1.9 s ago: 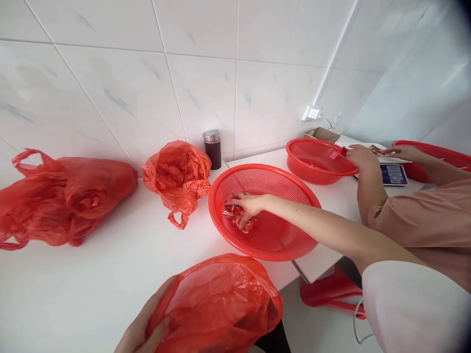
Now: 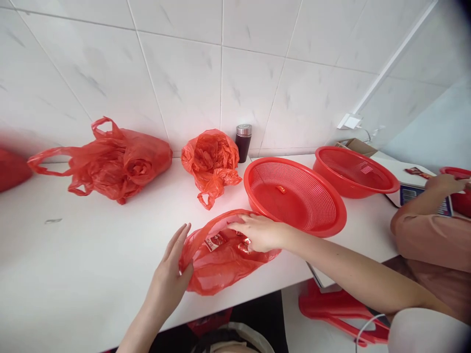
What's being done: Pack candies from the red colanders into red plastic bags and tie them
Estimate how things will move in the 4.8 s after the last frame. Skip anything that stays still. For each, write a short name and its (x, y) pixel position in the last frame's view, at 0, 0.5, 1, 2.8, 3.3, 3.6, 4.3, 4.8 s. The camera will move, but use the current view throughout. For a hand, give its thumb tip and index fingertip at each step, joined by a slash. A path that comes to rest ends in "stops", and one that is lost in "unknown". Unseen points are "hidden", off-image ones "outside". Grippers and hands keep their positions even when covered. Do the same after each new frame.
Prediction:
red plastic bag: (224, 255) (229, 253) (230, 254) (168, 232) (166, 262) (171, 247) (160, 221) (177, 246)
small red and gold candy: (281, 189) (275, 186) (255, 192) hidden hidden hidden hidden hidden
left hand: (190, 258)/(190, 227) (185, 270)/(178, 246) (186, 266)/(187, 262) (170, 213)/(172, 182) (162, 216)/(181, 201) (180, 191)/(184, 203) (168, 206)/(167, 209) (164, 217)/(177, 191)
right hand: (246, 250)/(228, 229) (272, 188)/(268, 179) (257, 201)/(250, 198) (166, 157)/(165, 162) (138, 170)/(140, 169) (140, 178)/(140, 176) (169, 183)/(159, 180) (170, 200)/(169, 207)

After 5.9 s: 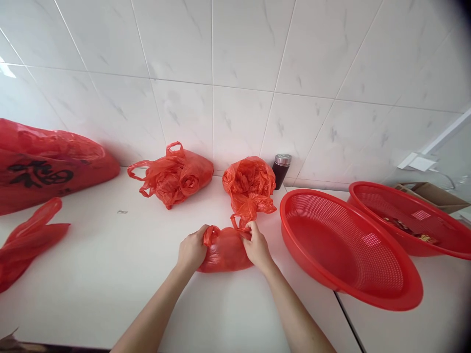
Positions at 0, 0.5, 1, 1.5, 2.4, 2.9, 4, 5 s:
red plastic bag: (224, 250) (225, 243) (225, 259) (227, 268) (223, 272) (229, 274) (215, 284) (39, 262)
left hand: (203, 240)/(213, 234) (210, 227)/(213, 224) (200, 253)/(210, 247) (206, 260)/(212, 251) (208, 259)/(214, 263) (219, 266)/(231, 253) (180, 257)/(178, 247) (60, 231)/(44, 233)
right hand: (245, 234)/(245, 232) (243, 232)/(243, 228) (249, 244)/(245, 241) (250, 253)/(250, 247) (243, 254)/(241, 250) (251, 242)/(249, 239) (241, 249)/(233, 242) (256, 253)/(258, 245)

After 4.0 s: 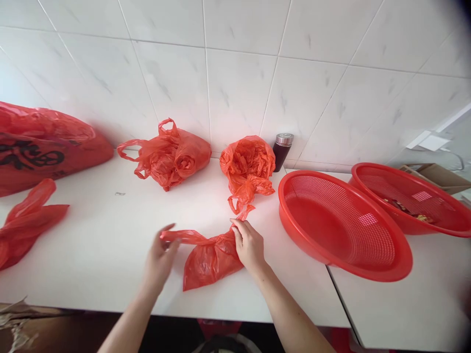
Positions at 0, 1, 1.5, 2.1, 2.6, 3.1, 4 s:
red plastic bag: (212, 259) (35, 239) (32, 252) stops
small filled red plastic bag: (26, 227) (26, 227) hidden hidden outside hidden (186, 243)
left hand: (177, 235)/(175, 227) (50, 210)/(35, 212) (36, 231)/outside (13, 227)/(13, 229) outside (28, 176)/(40, 185) (195, 226)/(201, 236)
right hand: (237, 228)/(230, 221) (251, 232)/(254, 224) (243, 232)/(245, 225) (239, 232)/(242, 226) (238, 232)/(240, 227) (216, 234)/(216, 227) (203, 225)/(205, 213)

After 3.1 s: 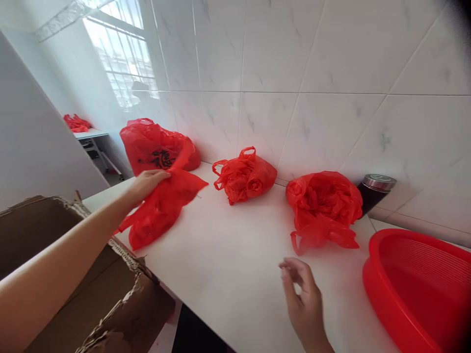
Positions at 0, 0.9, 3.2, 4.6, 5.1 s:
small filled red plastic bag: (177, 189) (265, 269) hidden hidden hidden
red plastic colander: outside outside outside outside (442, 287)
red plastic bag: (322, 233) (322, 233) (322, 233) hidden (282, 208)
long red candy packet: hidden hidden hidden (423, 301) (415, 294)
handful of small wrapped candies: hidden hidden outside outside (465, 321)
left hand: (173, 174)/(173, 181) (268, 252)/(269, 264) unknown
right hand: (285, 270)/(284, 261) (273, 253)/(274, 240) unknown

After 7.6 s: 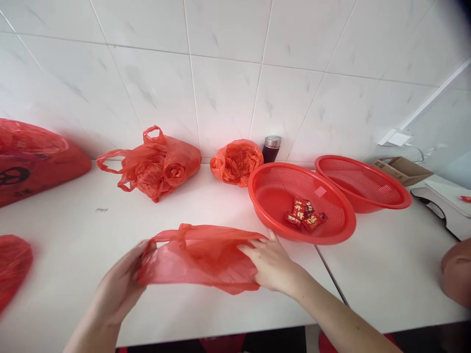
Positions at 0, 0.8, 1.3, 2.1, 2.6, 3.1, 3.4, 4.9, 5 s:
red plastic bag: (206, 258) (244, 283) (251, 278) (263, 270) (244, 258) (239, 258) (242, 260) stops
long red candy packet: (297, 212) (297, 212) (294, 214) (267, 230) (253, 265) (236, 261) stops
handful of small wrapped candies: (313, 218) (313, 218) (313, 218) (313, 218) (313, 218) (313, 218) (313, 218) (302, 197) (296, 196)
left hand: (153, 247)/(154, 246) (195, 285)/(206, 266) unknown
right hand: (257, 273)/(239, 251) (319, 283)/(282, 250) (302, 235)/(288, 204) (269, 238)/(260, 234) (255, 273)/(252, 269) (276, 268)/(255, 238) (287, 260)/(268, 235) (300, 204)/(298, 199) (292, 206)/(288, 199)

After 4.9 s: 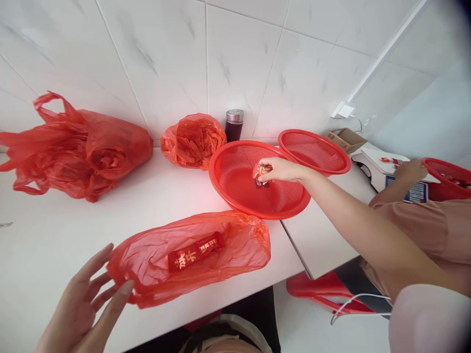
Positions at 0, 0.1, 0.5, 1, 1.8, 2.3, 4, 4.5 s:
red plastic bag: (191, 255) (191, 255) (180, 266) (185, 260) (188, 267) (188, 270) hidden outside
long red candy packet: (195, 252) (195, 252) (195, 252) (195, 252) (195, 252) (195, 252) hidden (124, 312)
handful of small wrapped candies: (262, 174) (252, 174) (184, 256) (190, 253) (190, 253) (195, 251) hidden (69, 352)
left hand: (133, 273)/(108, 242) (135, 272)/(107, 243) (116, 280)/(115, 259) (121, 283)/(117, 261) (95, 312)/(96, 321) (101, 310)/(103, 319) unknown
right hand: (260, 181)/(259, 177) (248, 185)/(245, 178) (186, 262)/(179, 267) (232, 241)/(219, 236) (263, 238)/(254, 240) (227, 246)/(214, 246) (248, 190)/(242, 190) (192, 292)/(140, 279)

